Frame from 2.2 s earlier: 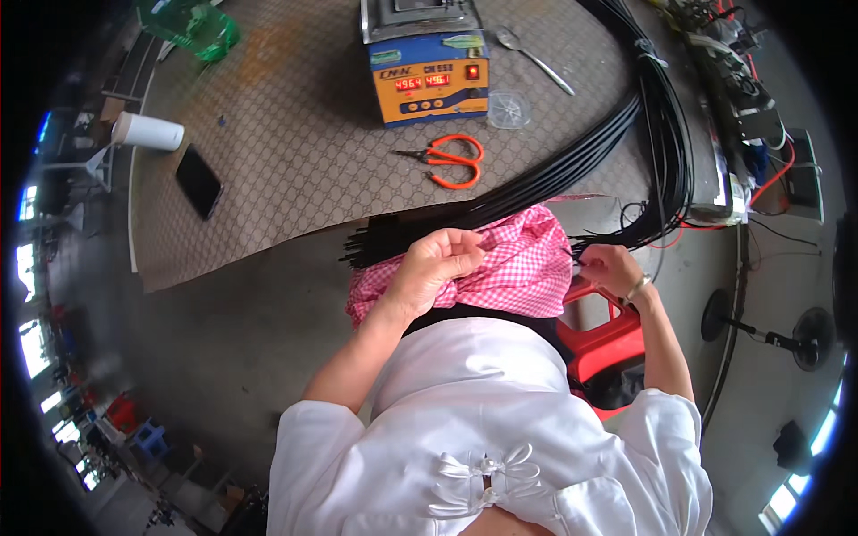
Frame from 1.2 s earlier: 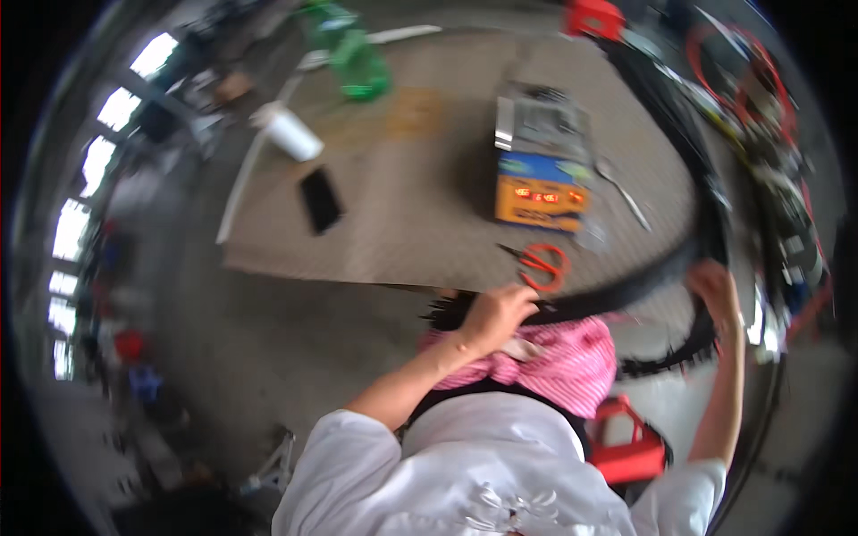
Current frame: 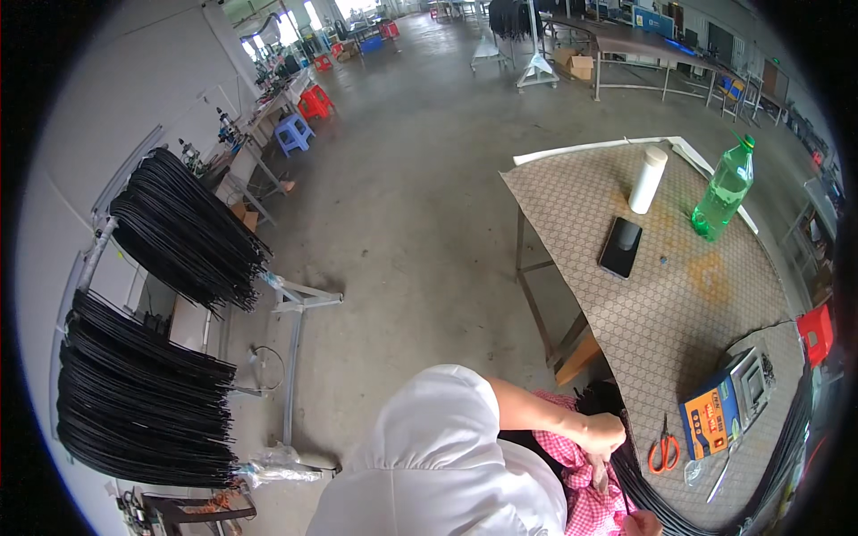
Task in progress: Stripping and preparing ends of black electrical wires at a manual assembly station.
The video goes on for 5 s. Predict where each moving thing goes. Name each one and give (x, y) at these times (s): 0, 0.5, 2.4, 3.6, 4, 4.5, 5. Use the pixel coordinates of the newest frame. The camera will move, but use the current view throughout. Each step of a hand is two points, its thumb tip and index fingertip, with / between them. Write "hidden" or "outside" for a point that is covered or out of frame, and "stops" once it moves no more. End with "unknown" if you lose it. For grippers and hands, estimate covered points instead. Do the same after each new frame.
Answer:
single black electrical cable: (623, 493) (644, 482) (652, 492) (647, 487) (649, 489) stops
left hand: (600, 462)/(605, 454) (651, 460)/(637, 461) (660, 483)/(664, 478) (657, 477)/(657, 475) (663, 474)/(662, 477) stops
right hand: (632, 519)/(634, 515) (648, 475)/(653, 475) (655, 498)/(646, 496) (647, 494)/(637, 492) (651, 494)/(643, 489) (650, 492)/(641, 487) (652, 493)/(648, 491)

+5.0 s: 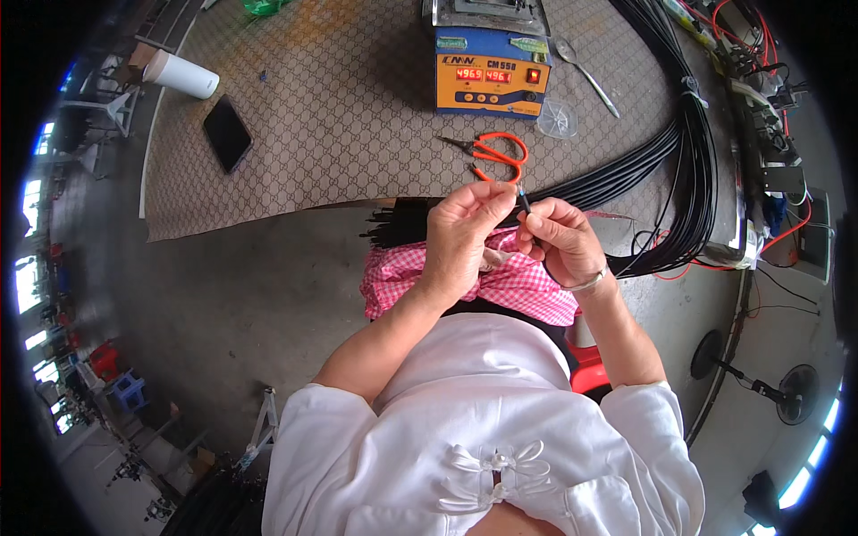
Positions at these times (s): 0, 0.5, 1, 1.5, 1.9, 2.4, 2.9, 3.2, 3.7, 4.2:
left hand: (508, 194)/(512, 189) (503, 195)/(505, 188) (491, 187)/(507, 189) (498, 179)/(506, 198) (499, 185)/(508, 194) (492, 182)/(501, 188) stops
right hand: (538, 216)/(532, 219) (525, 218)/(526, 219) (527, 213)/(515, 213) stops

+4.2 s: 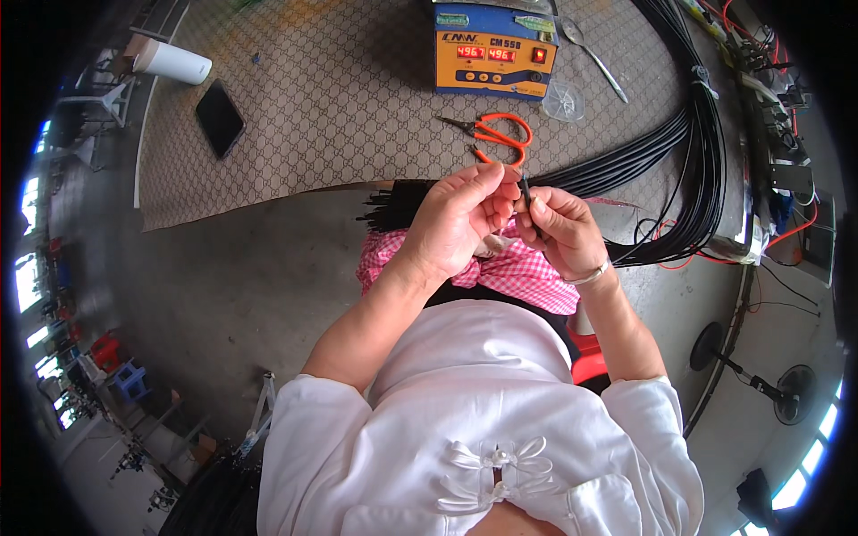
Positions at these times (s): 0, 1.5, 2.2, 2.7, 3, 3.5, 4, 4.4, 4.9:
single black electrical cable: (527, 197) (526, 201) (524, 213) (575, 149) (587, 115) (586, 110) (583, 106) (593, 87) outside
left hand: (491, 165)/(513, 174) (492, 168)/(506, 185) (491, 176)/(502, 196) (478, 174)/(491, 178) (467, 176)/(476, 179) (465, 179)/(472, 182) stops
right hand: (540, 200)/(521, 203) (541, 199)/(522, 211) (541, 209)/(522, 220) (583, 149)/(577, 147) (595, 118)/(597, 114) (596, 113)/(600, 113) (596, 105)/(594, 107) (609, 90)/(610, 89) outside

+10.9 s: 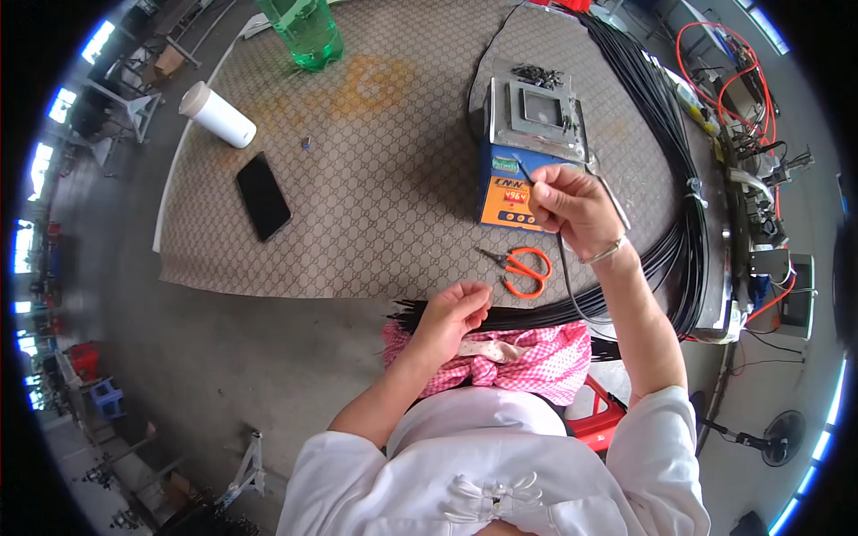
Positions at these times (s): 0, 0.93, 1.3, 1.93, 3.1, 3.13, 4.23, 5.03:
single black electrical cable: (543, 198) (518, 246) (521, 259) (515, 265) (550, 224) (552, 216) (558, 122) (560, 123)
left hand: (483, 292)/(488, 292) (472, 247)/(493, 241) (472, 244)/(493, 243) (478, 241)/(493, 251) (479, 235)/(493, 238) (478, 237)/(491, 239) (464, 244)/(472, 244) (466, 243)/(472, 245)
right hand: (541, 182)/(536, 181) (523, 257)/(525, 245) (530, 261)/(520, 256) (530, 263)/(516, 262) (557, 213)/(547, 211) (559, 203)/(550, 200) (566, 122)/(568, 119) (565, 127)/(568, 121)

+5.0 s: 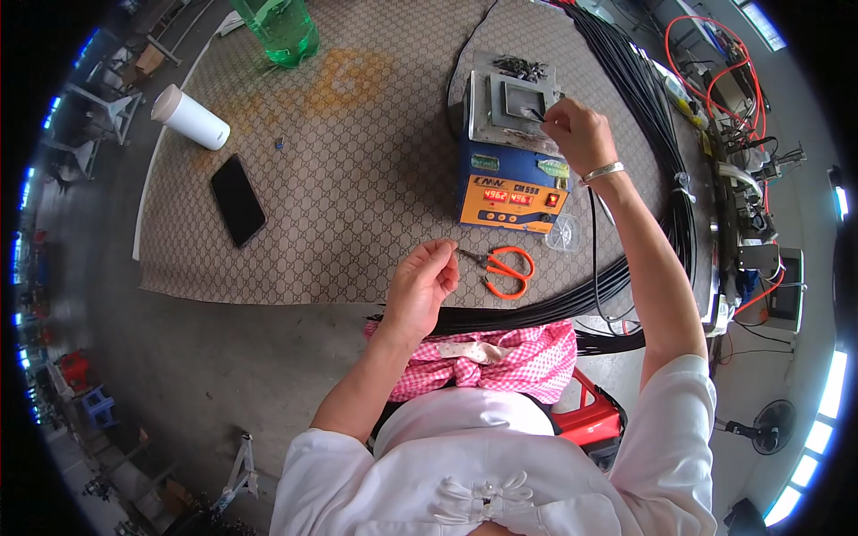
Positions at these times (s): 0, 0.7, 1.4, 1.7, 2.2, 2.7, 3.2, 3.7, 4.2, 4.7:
single black electrical cable: (542, 118) (494, 256) (451, 317) (444, 324) (444, 329) (450, 332) (451, 333) (449, 333) (447, 326) (469, 329)
orange-handled scissors: (500, 268) (500, 268) (492, 267) (491, 259) (510, 292) (517, 298) (516, 301) (513, 300) (495, 269) (489, 292)
left hand: (443, 246)/(451, 247) (475, 230)/(490, 213) (439, 271)/(456, 259) (434, 277)/(450, 265) (446, 286)/(457, 272) (451, 291)/(464, 281) (455, 293)/(467, 285) (455, 291)/(465, 282) (449, 282)/(462, 277) (462, 246)/(468, 246)
right hand: (547, 122)/(551, 115) (499, 227)/(491, 226) (513, 266)/(502, 248) (504, 268)/(495, 243) (513, 295)/(486, 280) (499, 305)/(493, 307) (492, 316)/(492, 313) (489, 318)/(490, 306) (495, 274)/(489, 251) (472, 276)/(469, 258)

